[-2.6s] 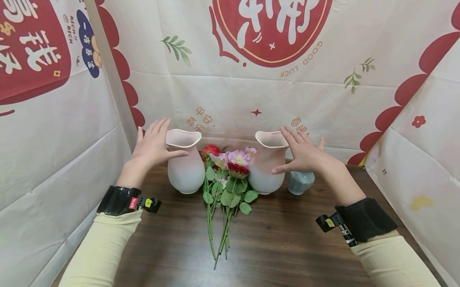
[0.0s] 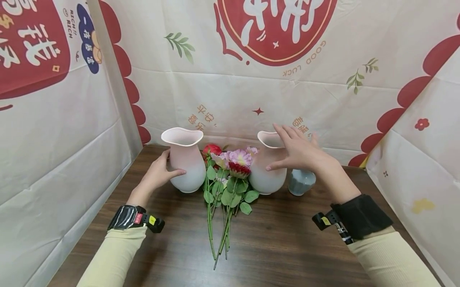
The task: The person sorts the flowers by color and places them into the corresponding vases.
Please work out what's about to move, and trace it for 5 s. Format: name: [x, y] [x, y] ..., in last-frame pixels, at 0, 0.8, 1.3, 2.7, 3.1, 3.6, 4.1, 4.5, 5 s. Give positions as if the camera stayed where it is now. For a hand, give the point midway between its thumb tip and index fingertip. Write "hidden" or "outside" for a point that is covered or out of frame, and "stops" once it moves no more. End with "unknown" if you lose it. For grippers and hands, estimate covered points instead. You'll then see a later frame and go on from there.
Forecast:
right hand: [277, 145] [249, 145] [238, 170] [242, 197] [240, 198] [239, 203] [241, 201] [240, 202] [239, 209]

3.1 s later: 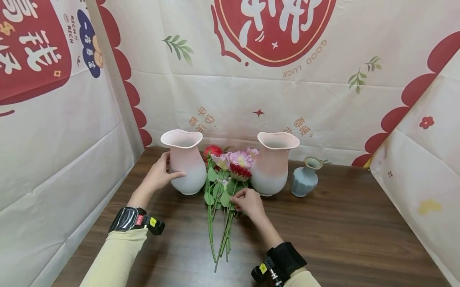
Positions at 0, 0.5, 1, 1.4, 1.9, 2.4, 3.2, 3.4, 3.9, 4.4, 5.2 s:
dark red gerbera flower: [236, 187] [236, 188] [237, 188] [237, 189] [235, 192] [235, 194] [228, 180] [228, 172] [230, 141] [224, 108] [198, 69]
right hand: [240, 199] [238, 204] [240, 203] [239, 204] [238, 211] [236, 219] [233, 205] [233, 198] [234, 166] [228, 133] [202, 96]

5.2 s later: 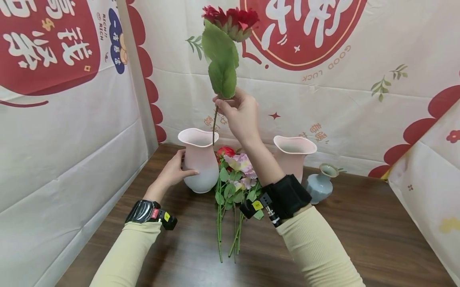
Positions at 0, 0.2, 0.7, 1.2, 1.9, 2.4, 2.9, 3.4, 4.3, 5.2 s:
dark red gerbera flower: [223, 70] [218, 65] [207, 72] [202, 80] [198, 95] [193, 100] [194, 129] stops
right hand: [224, 96] [220, 93] [213, 99] [210, 107] [207, 118] [208, 121] [210, 123] [222, 127] [228, 173] [224, 189]

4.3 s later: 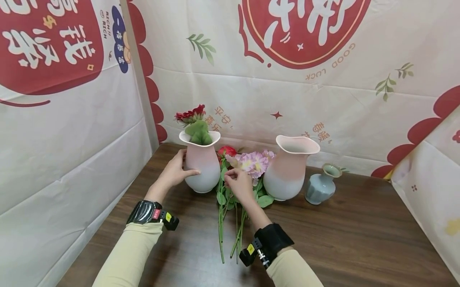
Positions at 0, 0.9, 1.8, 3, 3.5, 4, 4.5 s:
red rose with leafy stem: [224, 172] [225, 174] [225, 175] [225, 170] [224, 168] [228, 166] [233, 164]
left hand: [201, 160] [201, 159] [202, 159] [286, 160] [291, 158] stops
right hand: [232, 175] [227, 192] [229, 196] [237, 188] [246, 191] [242, 201] [255, 210]

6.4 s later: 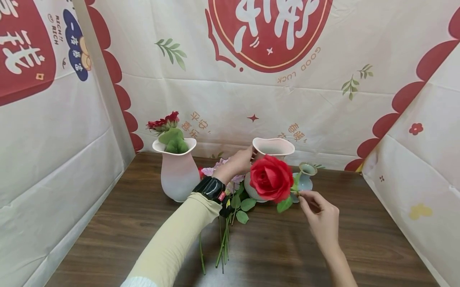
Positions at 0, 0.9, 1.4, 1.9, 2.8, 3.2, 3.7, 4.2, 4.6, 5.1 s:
red rose with leafy stem: [280, 184] [321, 126] [332, 78] [308, 75] [262, 141] stops
right hand: [307, 195] [313, 147] [307, 118] [294, 117] [297, 126] [299, 131] [303, 142] [293, 160] [280, 173] [269, 183]

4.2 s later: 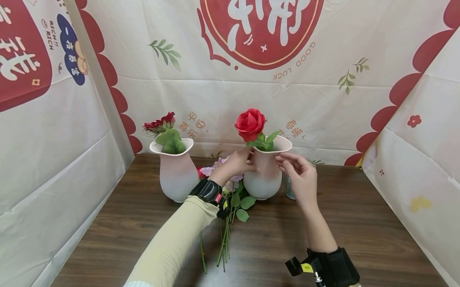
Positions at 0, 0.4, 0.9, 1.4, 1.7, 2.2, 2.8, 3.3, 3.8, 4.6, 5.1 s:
right hand: [290, 157] [278, 170] [267, 180] [251, 191] [244, 196] [235, 202] [234, 203] [233, 204] [233, 204] [234, 204] [250, 199]

